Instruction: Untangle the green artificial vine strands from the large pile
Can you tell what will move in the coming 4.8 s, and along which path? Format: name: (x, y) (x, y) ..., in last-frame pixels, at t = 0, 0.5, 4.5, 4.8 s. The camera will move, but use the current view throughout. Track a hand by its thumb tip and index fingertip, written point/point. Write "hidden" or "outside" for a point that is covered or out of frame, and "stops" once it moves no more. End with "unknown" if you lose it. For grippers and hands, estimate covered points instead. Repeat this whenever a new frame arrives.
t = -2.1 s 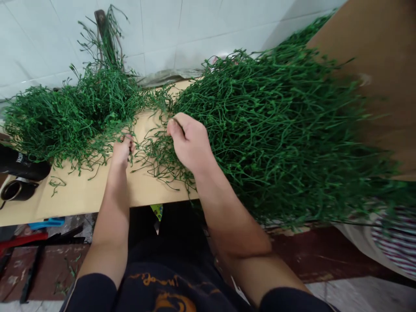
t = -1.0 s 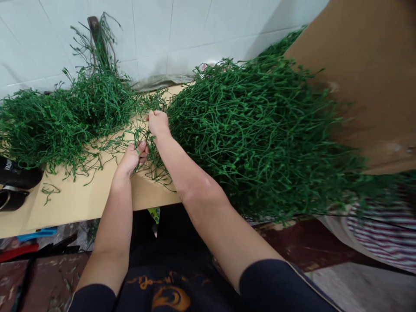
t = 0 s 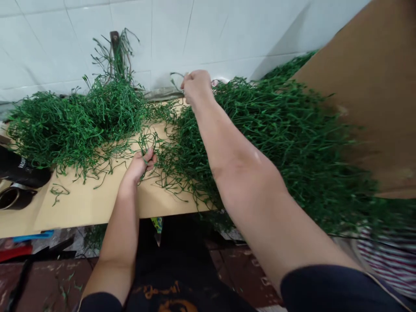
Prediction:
small bunch of green vine strands: (148, 146) (152, 145) (159, 141) (160, 152)
left hand: (156, 146)/(151, 161) (159, 150)/(156, 162) (164, 145)/(159, 162) (168, 151)/(161, 170)

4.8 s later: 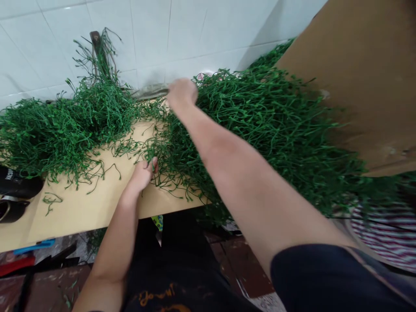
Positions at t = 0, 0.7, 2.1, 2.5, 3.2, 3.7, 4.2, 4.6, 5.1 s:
small bunch of green vine strands: (151, 153) (148, 143) (136, 152) (142, 153) (151, 142) (148, 146) (147, 148) (145, 129) (144, 133)
left hand: (159, 151)/(154, 170) (148, 145)/(151, 160) (151, 152)/(145, 166) (157, 152)/(152, 165) (160, 150)/(156, 151) (155, 149)/(154, 157) (161, 151)/(159, 160) (161, 159)/(160, 171) (161, 174)/(158, 187)
right hand: (171, 93)/(167, 100) (154, 134)/(159, 143) (217, 64)/(215, 70) (217, 79)/(228, 75) (145, 122)/(149, 133) (147, 129)/(156, 130) (150, 144)/(156, 144) (154, 121)/(147, 115) unknown

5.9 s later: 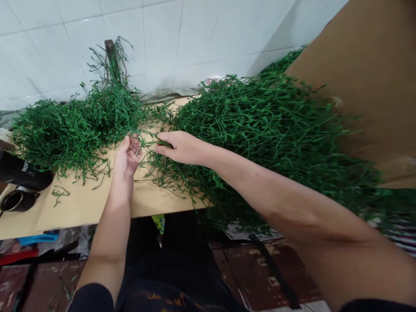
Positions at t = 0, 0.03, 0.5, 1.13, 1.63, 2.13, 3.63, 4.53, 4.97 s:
small bunch of green vine strands: (147, 140) (147, 140) (150, 142) (152, 131) (147, 128) (172, 81) (168, 82) (153, 133) (214, 74)
left hand: (127, 134)/(134, 135) (128, 133)/(133, 135) (152, 136)/(145, 138) (154, 140)/(152, 139) (160, 140)/(155, 154) (157, 160)/(155, 170) (169, 163)/(165, 167) (151, 145)/(153, 161) (158, 158)/(155, 175)
right hand: (152, 148)/(160, 148) (153, 149)/(161, 149) (150, 151)/(153, 136) (157, 122)/(160, 129) (159, 128)/(154, 128) (178, 90)/(175, 103) (178, 87)/(172, 97) (148, 115)/(164, 119) (197, 67)/(204, 81)

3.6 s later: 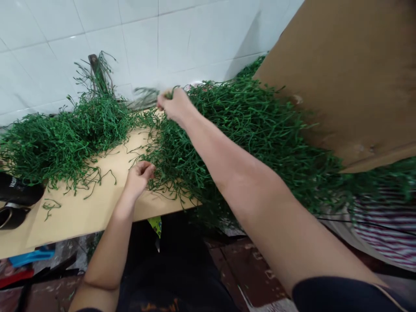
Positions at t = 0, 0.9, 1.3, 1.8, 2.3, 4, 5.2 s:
small bunch of green vine strands: (150, 94) (139, 142) (189, 86) (143, 124) (183, 91) (224, 29) (118, 161)
left hand: (158, 169)/(155, 172) (137, 153)/(141, 168) (146, 165)/(144, 182) (142, 148)/(132, 138) (166, 160)/(162, 178) (160, 161)/(158, 174) (70, 210)/(83, 207)
right hand: (159, 98)/(156, 107) (134, 126)/(149, 129) (174, 81)/(182, 92) (138, 122)/(149, 131) (178, 89)/(179, 99) (240, 7)/(226, 39) (97, 144)/(104, 155)

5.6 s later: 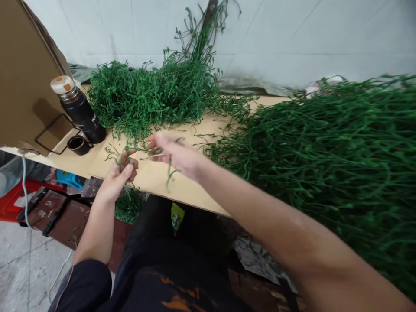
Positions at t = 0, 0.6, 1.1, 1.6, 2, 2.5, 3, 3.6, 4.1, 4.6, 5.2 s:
green vine scraps: (120, 159) (82, 235) hidden hidden hidden hidden hidden hidden hidden hidden hidden
tangled clump of green vine strands: hidden hidden (135, 142) (170, 132) (190, 133) (182, 143) (229, 127) (287, 90) (302, 85) (372, 40) (333, 58)
left hand: (133, 166)/(136, 155) (85, 200)/(82, 196) (104, 176)/(106, 171) (149, 156)/(145, 145) (137, 141)/(138, 129) (175, 142)/(177, 134) (212, 129)/(228, 123) (256, 135)/(244, 116) (276, 133)/(255, 149) (335, 177)/(275, 185) (343, 115)/(319, 105)
right hand: (148, 139)/(145, 144) (114, 181)/(115, 173) (144, 159)/(138, 161) (193, 110)/(202, 113) (216, 85)/(220, 101) (301, 85)/(303, 91) (231, 107)/(243, 114) (336, 65)/(343, 71) (361, 48)/(373, 51) outside outside

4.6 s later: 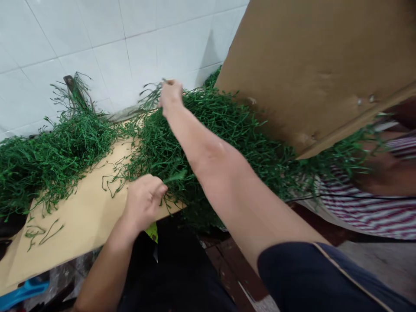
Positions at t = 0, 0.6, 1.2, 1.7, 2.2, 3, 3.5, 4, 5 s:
tangled clump of green vine strands: (151, 97) (132, 117) (169, 86) (129, 125) (142, 103) (131, 128) (132, 133) (158, 92) hidden
left hand: (163, 180)/(153, 197) (155, 140)/(151, 134) (159, 170)/(157, 180) (146, 140)/(139, 147) (146, 162)/(145, 177) (141, 151)/(143, 161) (141, 148)/(142, 165) (136, 170)/(139, 184) (146, 178)/(145, 196)
right hand: (163, 82)/(163, 84) (140, 93)/(141, 98) (177, 75)/(176, 76) (138, 104)/(139, 106) (154, 100)/(154, 98) (136, 115)/(139, 112) (135, 114)/(139, 111) (157, 89)/(158, 88) unknown

